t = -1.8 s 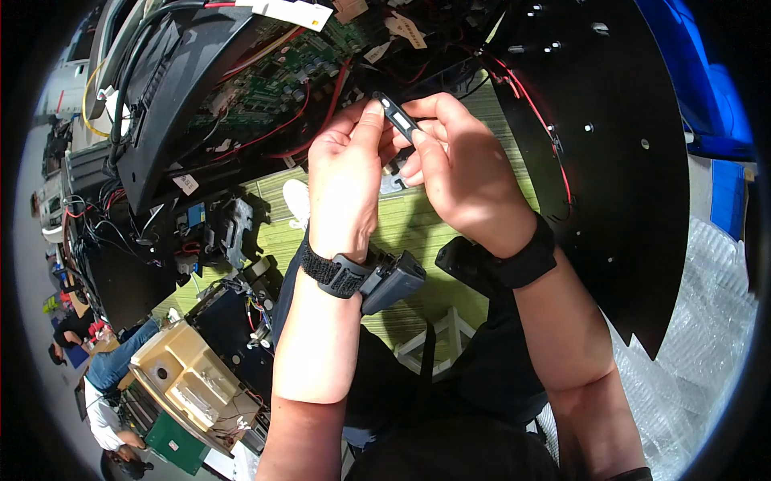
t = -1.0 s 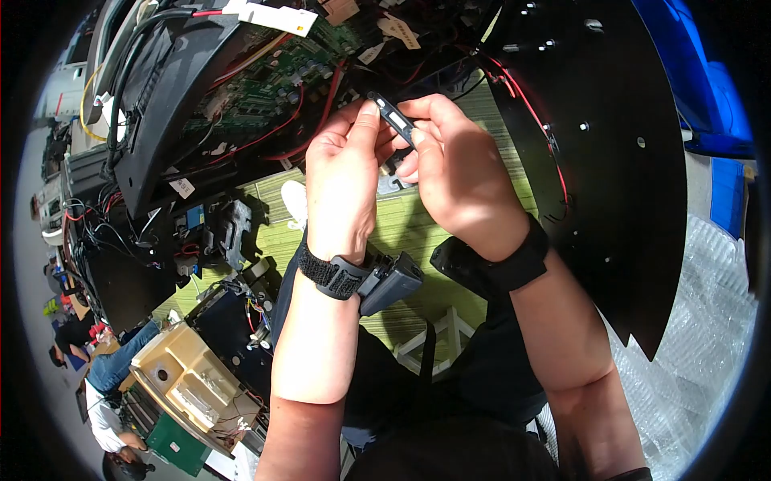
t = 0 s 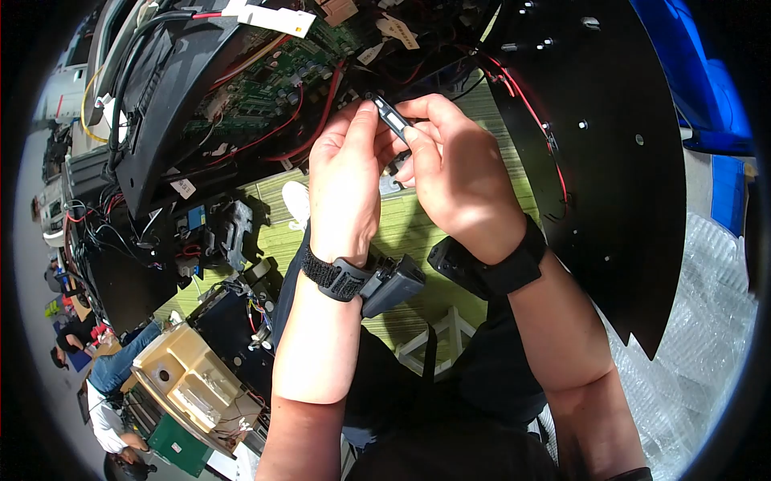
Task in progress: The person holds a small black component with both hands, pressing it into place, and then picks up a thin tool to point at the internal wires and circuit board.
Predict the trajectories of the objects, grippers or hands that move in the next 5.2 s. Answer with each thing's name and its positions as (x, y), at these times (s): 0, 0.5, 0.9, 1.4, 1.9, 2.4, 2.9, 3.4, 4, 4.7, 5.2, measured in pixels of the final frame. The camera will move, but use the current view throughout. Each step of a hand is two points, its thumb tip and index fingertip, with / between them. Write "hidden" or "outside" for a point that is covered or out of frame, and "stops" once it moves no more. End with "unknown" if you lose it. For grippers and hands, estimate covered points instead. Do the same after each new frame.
thin black tester screwdriver: (392, 118) (389, 118) (390, 118) (390, 112) (396, 110) (399, 111) (408, 112) (403, 111) (401, 109) (398, 104) (384, 108)
left hand: (365, 101)/(385, 112) (360, 100)/(388, 112) (361, 101)/(390, 108) (297, 162)/(309, 145) unknown
right hand: (416, 133)/(402, 120) (413, 131)/(399, 114) (415, 131)/(402, 115) (419, 126)/(407, 109) (421, 123)/(412, 107) (424, 123)/(411, 108) (431, 116)/(418, 99) (428, 120)/(418, 103) (427, 119)/(416, 99) (423, 116)/(411, 99) (408, 126)/(399, 106)

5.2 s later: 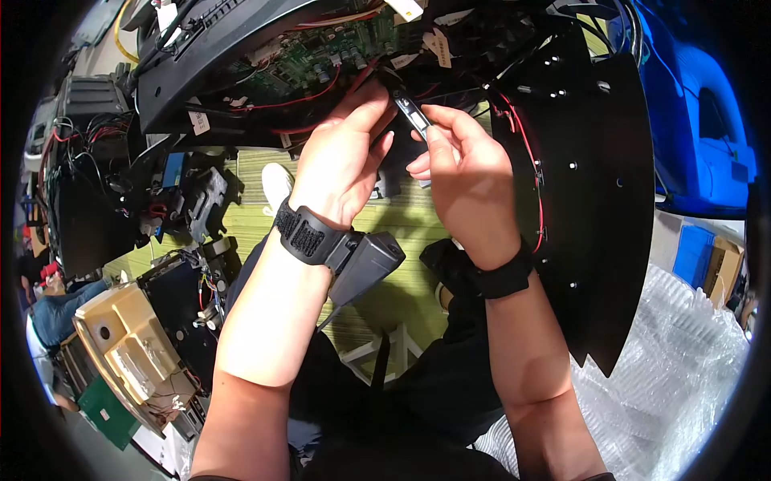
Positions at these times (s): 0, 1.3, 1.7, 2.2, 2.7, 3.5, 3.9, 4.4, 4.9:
left hand: (378, 93)/(382, 82) (374, 84)/(382, 75) (372, 86)/(379, 77) (367, 82)/(388, 79) (370, 83)/(389, 80) (375, 81)/(392, 80) stops
right hand: (429, 131)/(422, 113) (430, 137)/(421, 117) (424, 140)/(417, 119) (414, 143)/(411, 115) (423, 136)/(416, 116) stops

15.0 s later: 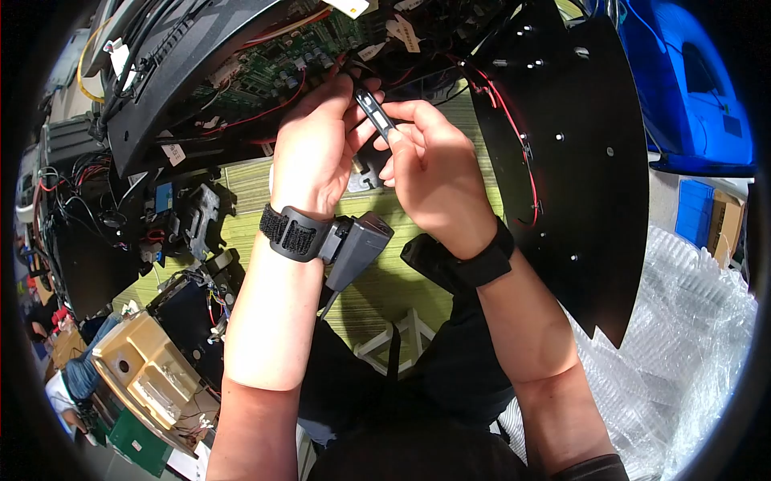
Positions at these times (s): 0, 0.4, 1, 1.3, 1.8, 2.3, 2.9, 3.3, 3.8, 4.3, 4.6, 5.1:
thin black tester screwdriver: (373, 112) (373, 112) (379, 96) (381, 93) (367, 97) (366, 98) (363, 107) (360, 157) (390, 160) (389, 145) (383, 173) (318, 209)
left hand: (343, 83)/(358, 80) (342, 82)/(358, 80) (348, 73)/(367, 58) (350, 73)/(368, 53) (333, 71)/(360, 59) (333, 72)/(360, 62) (332, 75)/(355, 66) (336, 123)/(357, 119) (357, 216)/(362, 216) (314, 173)/(298, 171) (287, 170)/(265, 169) (272, 157)/(269, 154)
right hand: (394, 132)/(386, 115) (397, 135)/(385, 117) (400, 128)/(400, 101) (402, 128)/(401, 96) (386, 139)/(385, 103) (383, 140)/(381, 104) (381, 142)/(377, 112) (371, 195)/(361, 186) (419, 193)/(400, 177) (417, 177)/(403, 160) (410, 198)/(401, 181) (337, 235)/(335, 212)

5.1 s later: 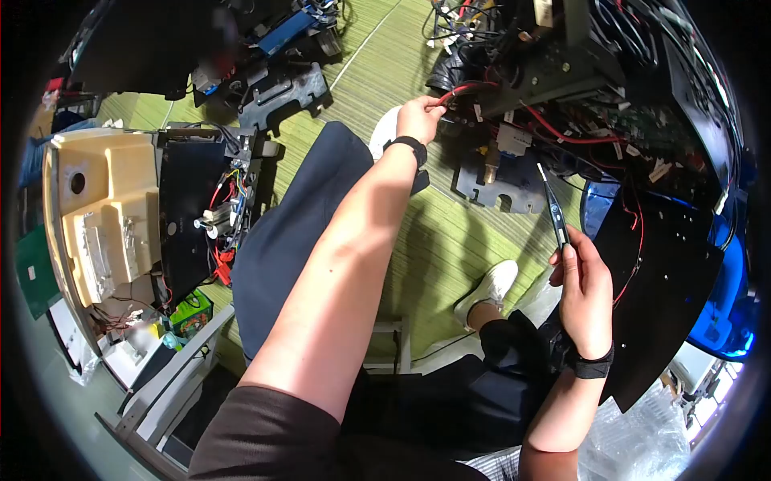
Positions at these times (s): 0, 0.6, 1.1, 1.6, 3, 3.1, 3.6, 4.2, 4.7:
thin black tester screwdriver: (555, 214) (508, 196) (479, 187) (466, 190) (540, 305) (555, 324) (610, 416) (598, 449) (639, 417)
black metal hinged panel: (657, 289) (657, 289) (657, 289) (657, 289) (657, 289) (657, 289) (616, 310) hidden hidden
left hand: (444, 108)/(439, 102) (436, 109)/(433, 105) (437, 108)/(434, 105) (438, 109)/(435, 105) (537, 277)/(552, 243) (545, 322)/(572, 278) (580, 373)/(611, 335) unknown
right hand: (567, 249)/(563, 227) (522, 228)/(518, 208) (498, 219)/(494, 197) (486, 218)/(482, 195) (537, 347)/(557, 313) (546, 359)/(569, 325) (582, 415)/(597, 396) (570, 437)/(570, 425) (602, 411)/(607, 395)

